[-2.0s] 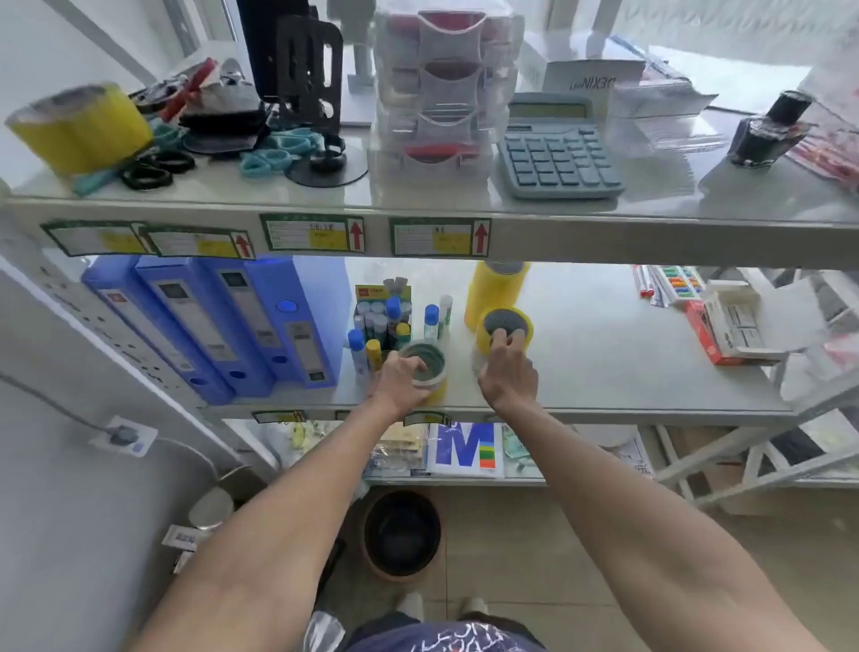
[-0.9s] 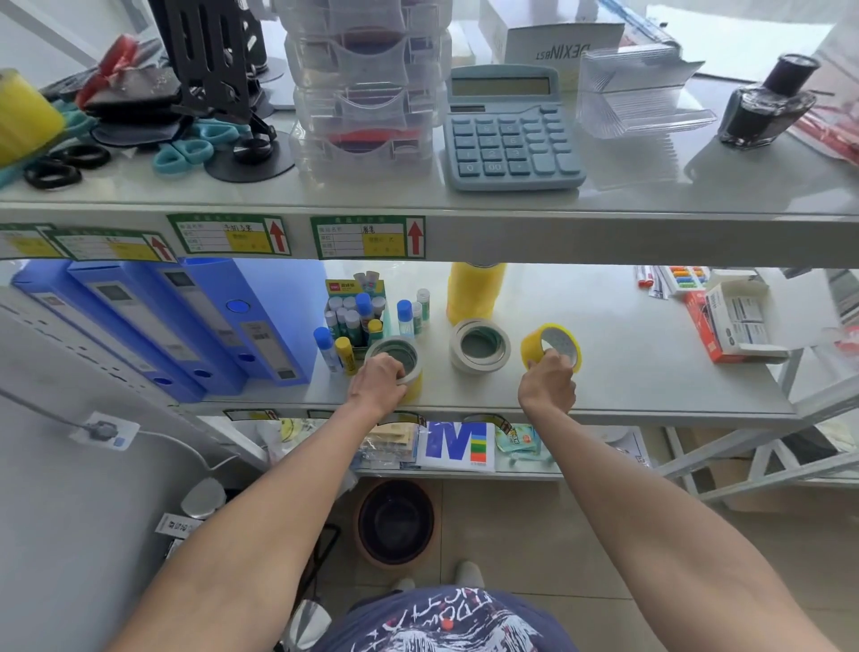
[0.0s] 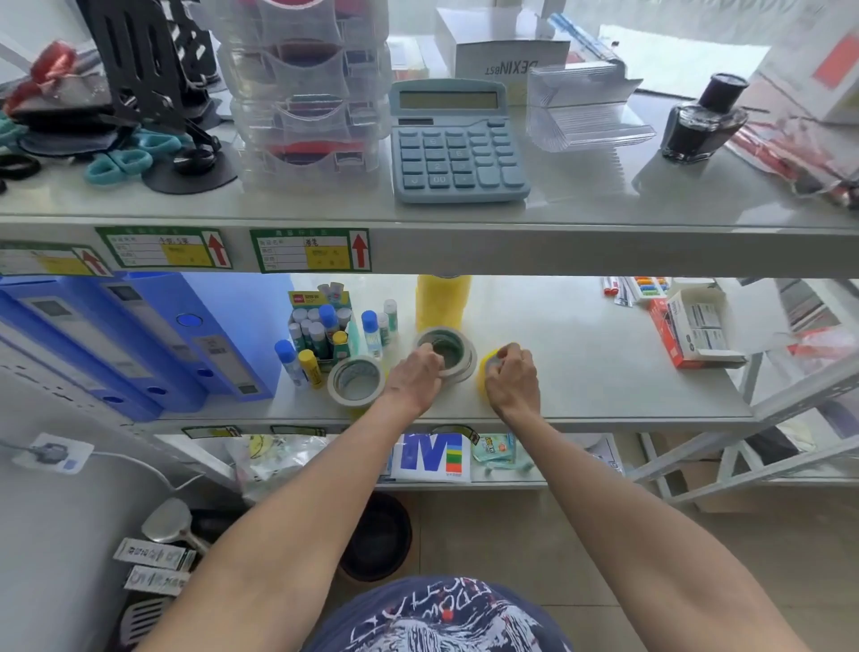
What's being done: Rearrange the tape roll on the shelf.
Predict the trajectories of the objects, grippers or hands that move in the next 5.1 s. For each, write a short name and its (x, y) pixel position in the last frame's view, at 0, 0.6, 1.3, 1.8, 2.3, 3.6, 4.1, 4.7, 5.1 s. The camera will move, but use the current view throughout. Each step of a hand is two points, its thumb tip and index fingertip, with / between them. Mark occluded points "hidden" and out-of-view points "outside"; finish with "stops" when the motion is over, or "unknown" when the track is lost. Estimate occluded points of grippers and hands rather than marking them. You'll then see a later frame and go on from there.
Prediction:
yellow tape roll: (494, 371) (514, 373) stops
thin white tape roll: (356, 380) (373, 365) (387, 341) (444, 338) (441, 340) (438, 349) (433, 341) (431, 339) (488, 310)
stack of white tape rolls: (454, 362) (454, 362) (454, 362) (454, 362) (442, 350) (438, 361) (434, 354) (432, 353) (488, 324)
left hand: (439, 376)/(441, 363) (389, 385)/(380, 391) (405, 369)/(390, 367) (436, 354)/(433, 348) (468, 362)/(452, 360) (425, 361)/(408, 357) (413, 355)/(403, 349) (416, 350)/(402, 343) (471, 323)/(459, 316)
right hand: (497, 361)/(499, 358) (465, 360)/(467, 366) (468, 364)/(463, 373) unknown

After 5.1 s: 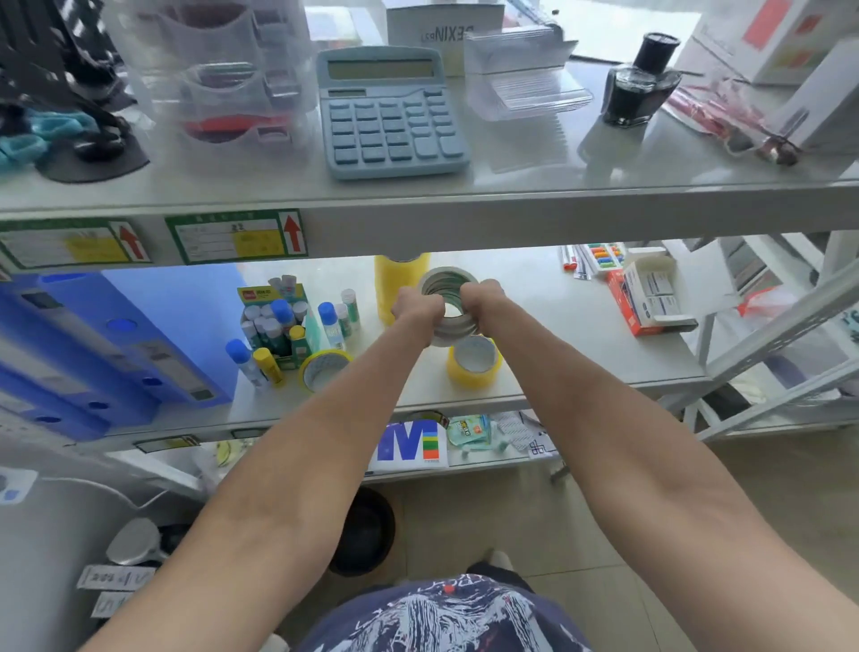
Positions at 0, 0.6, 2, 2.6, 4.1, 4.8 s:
yellow tape roll: (474, 360) (474, 360) (474, 360) (475, 354) (565, 360) hidden
yellow tape roll: (325, 371) (325, 371) (325, 371) (331, 371) (560, 326) (560, 324)
thin white tape roll: (447, 292) (616, 315) (628, 315) stops
stack of white tape rolls: (448, 307) (611, 329) (617, 329) stops
left hand: (431, 306)/(419, 300) (603, 326)/(583, 321) (442, 342)/(441, 332) (362, 379)/(302, 357) (584, 343)/(550, 300) (582, 353)/(534, 303)
right hand: (467, 303)/(465, 302) (632, 323)/(623, 324) (512, 324)/(524, 305) (455, 365)/(490, 338) (566, 377)/(578, 357) (604, 355)/(650, 341)

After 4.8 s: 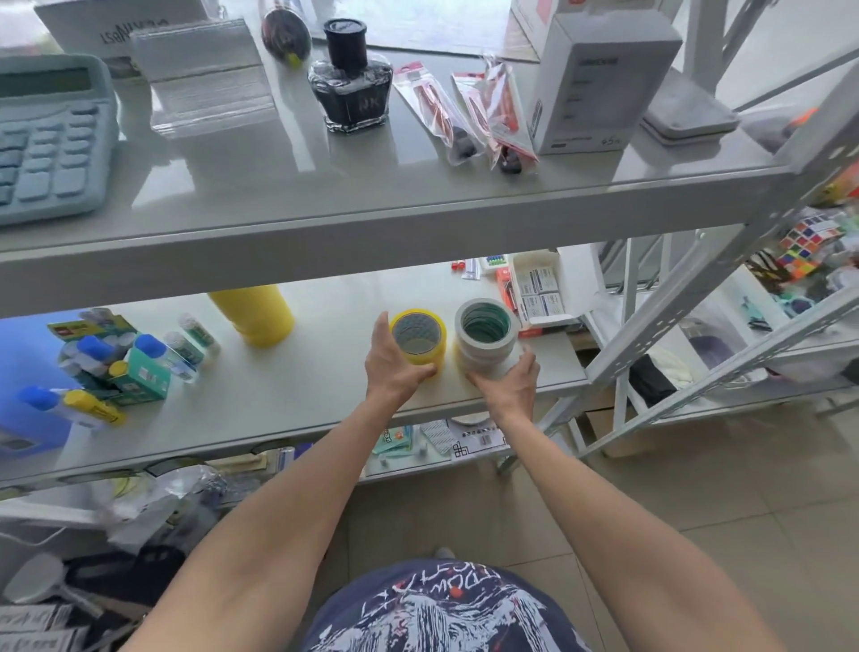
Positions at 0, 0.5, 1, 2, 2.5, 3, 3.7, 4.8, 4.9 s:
stack of yellow tape rolls: (244, 297) (244, 297) (244, 297) (244, 297) (245, 281) (362, 274) (421, 309) (424, 327) (426, 327)
stack of yellow tape rolls: (263, 324) (263, 324) (263, 324) (263, 324) (257, 316) (257, 306) (347, 276) (419, 281) (420, 281)
left hand: (436, 368)/(387, 317) (498, 355)/(455, 291) (480, 348)/(458, 291) (266, 337)/(217, 308) (284, 326)/(242, 304) (284, 326)/(238, 303) (372, 297)/(330, 246) (457, 316)/(397, 262) (459, 311)/(398, 257)
right hand: (462, 369)/(520, 348) (462, 354)/(503, 326) (461, 358)/(510, 334) (236, 324)/(293, 269) (218, 304)/(259, 261) (323, 295)/(379, 261) (381, 324)/(442, 301) (402, 342)/(443, 306) (405, 342)/(443, 308)

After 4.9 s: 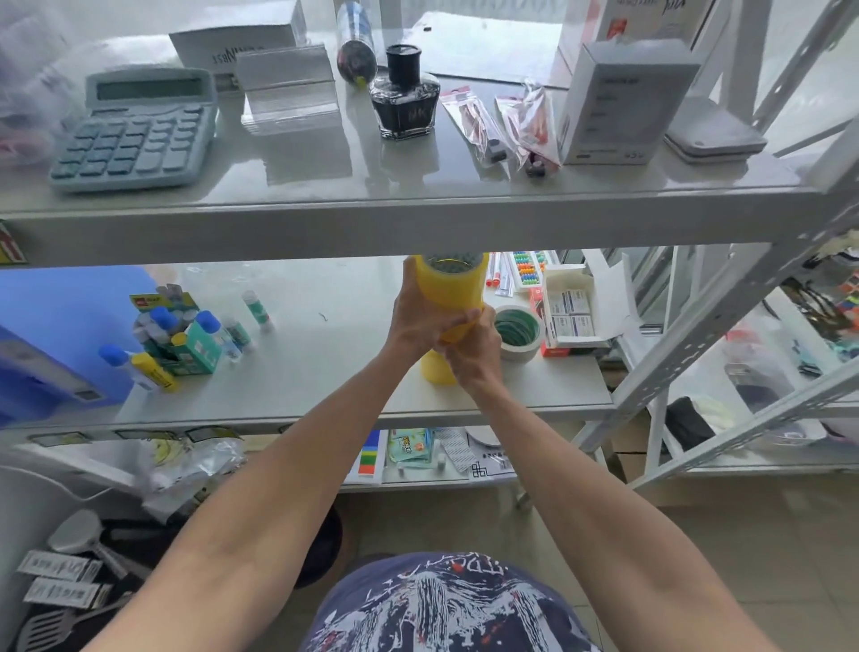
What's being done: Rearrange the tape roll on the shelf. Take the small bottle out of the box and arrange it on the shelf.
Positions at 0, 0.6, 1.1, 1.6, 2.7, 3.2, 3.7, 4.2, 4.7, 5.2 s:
blue-capped glue bottle: (126, 364) (126, 364) (126, 364) (126, 364) (111, 365) (136, 359) (187, 341) (167, 334) stops
yellow glue stick: (154, 371) (154, 371) (154, 371) (154, 371) (156, 371) (186, 364) (221, 330) stops
blue-capped glue bottle: (165, 320) (165, 320) (165, 320) (165, 320) (165, 320) (165, 320) (165, 320) (165, 320) (165, 320) (163, 342)
left hand: (484, 312)/(432, 259) (475, 316)/(425, 268) (400, 347)/(369, 325) (239, 384)/(237, 383) (174, 384)/(148, 376) (197, 373)/(186, 376) (230, 362)/(232, 360) (191, 379)/(185, 369) (171, 377)/(179, 388) (140, 351)/(138, 344)
right hand: (432, 341)/(471, 314) (426, 341)/(466, 314) (387, 382)/(404, 380) (265, 379)/(278, 373) (220, 359)/(250, 333) (209, 353)/(222, 341) (240, 354)/(232, 341) (243, 352)/(265, 341) (162, 372)/(170, 363) (172, 353)/(184, 354)

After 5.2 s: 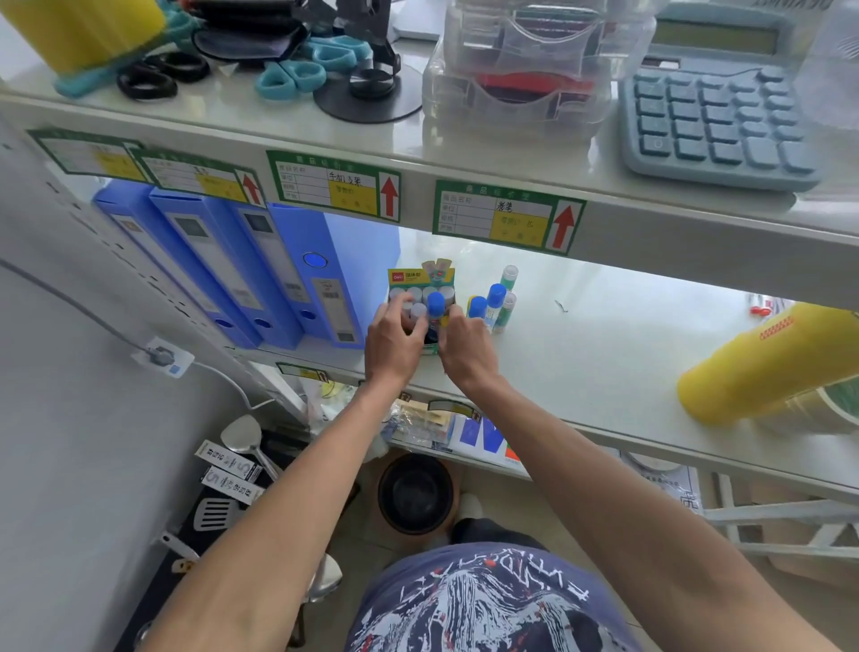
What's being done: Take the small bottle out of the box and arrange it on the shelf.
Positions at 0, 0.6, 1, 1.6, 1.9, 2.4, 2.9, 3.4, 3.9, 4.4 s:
blue-capped glue bottle: (476, 309) (476, 309) (476, 309) (476, 309) (476, 309) (476, 309) (487, 306) (581, 353) (666, 355) (659, 353)
blue-capped glue bottle: (435, 307) (418, 296) (452, 323) (472, 330) (472, 329) (575, 364) (666, 361) (660, 365) stops
yellow glue stick: (449, 312) (451, 315) (496, 315) (511, 323) stops
left hand: (423, 313)/(416, 305) (431, 296)/(418, 287) (466, 320)/(454, 309) (486, 335)/(473, 325) (485, 333)/(469, 336) (584, 370)/(566, 344) (497, 307)/(481, 297) (579, 354)/(576, 338) (655, 361)/(663, 346) (648, 365)/(655, 336)
right hand: (445, 322)/(451, 323) (447, 313)/(456, 310) (490, 309)/(506, 311) (501, 322)/(514, 317) (500, 330)/(521, 316) (551, 386)/(561, 383) (641, 373)/(654, 377) (633, 381)/(643, 383) stops

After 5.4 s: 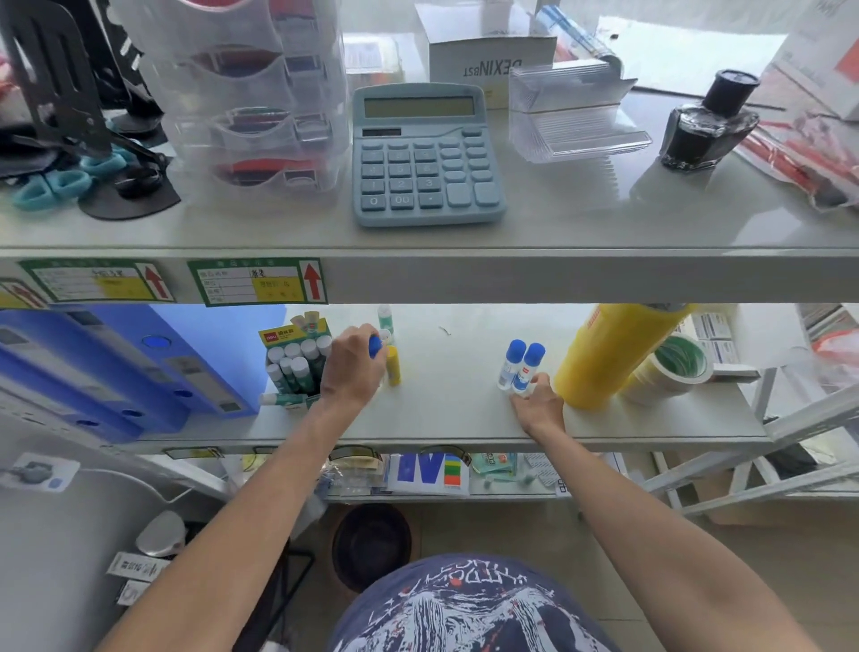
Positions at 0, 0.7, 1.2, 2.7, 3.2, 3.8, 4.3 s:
yellow glue stick: (357, 357) (357, 357) (357, 357) (357, 357) (398, 369) (448, 384) (516, 389)
yellow glue stick: (393, 366) (393, 366) (393, 366) (393, 366) (408, 366) (512, 389) (534, 390)
blue-capped glue bottle: (373, 347) (499, 363) (497, 366) (509, 360) stops
left hand: (381, 347)/(374, 341) (506, 369)/(501, 352) (503, 389)/(504, 372) (400, 393)/(404, 386) (356, 353)/(350, 331) (450, 386)/(443, 381) (520, 397)/(516, 390)
right hand: (511, 392)/(526, 386) (513, 391)/(519, 383) (519, 388)/(519, 387) (411, 391)/(419, 377) (396, 379)/(405, 382) (493, 398)/(504, 408) (516, 404)/(523, 410)

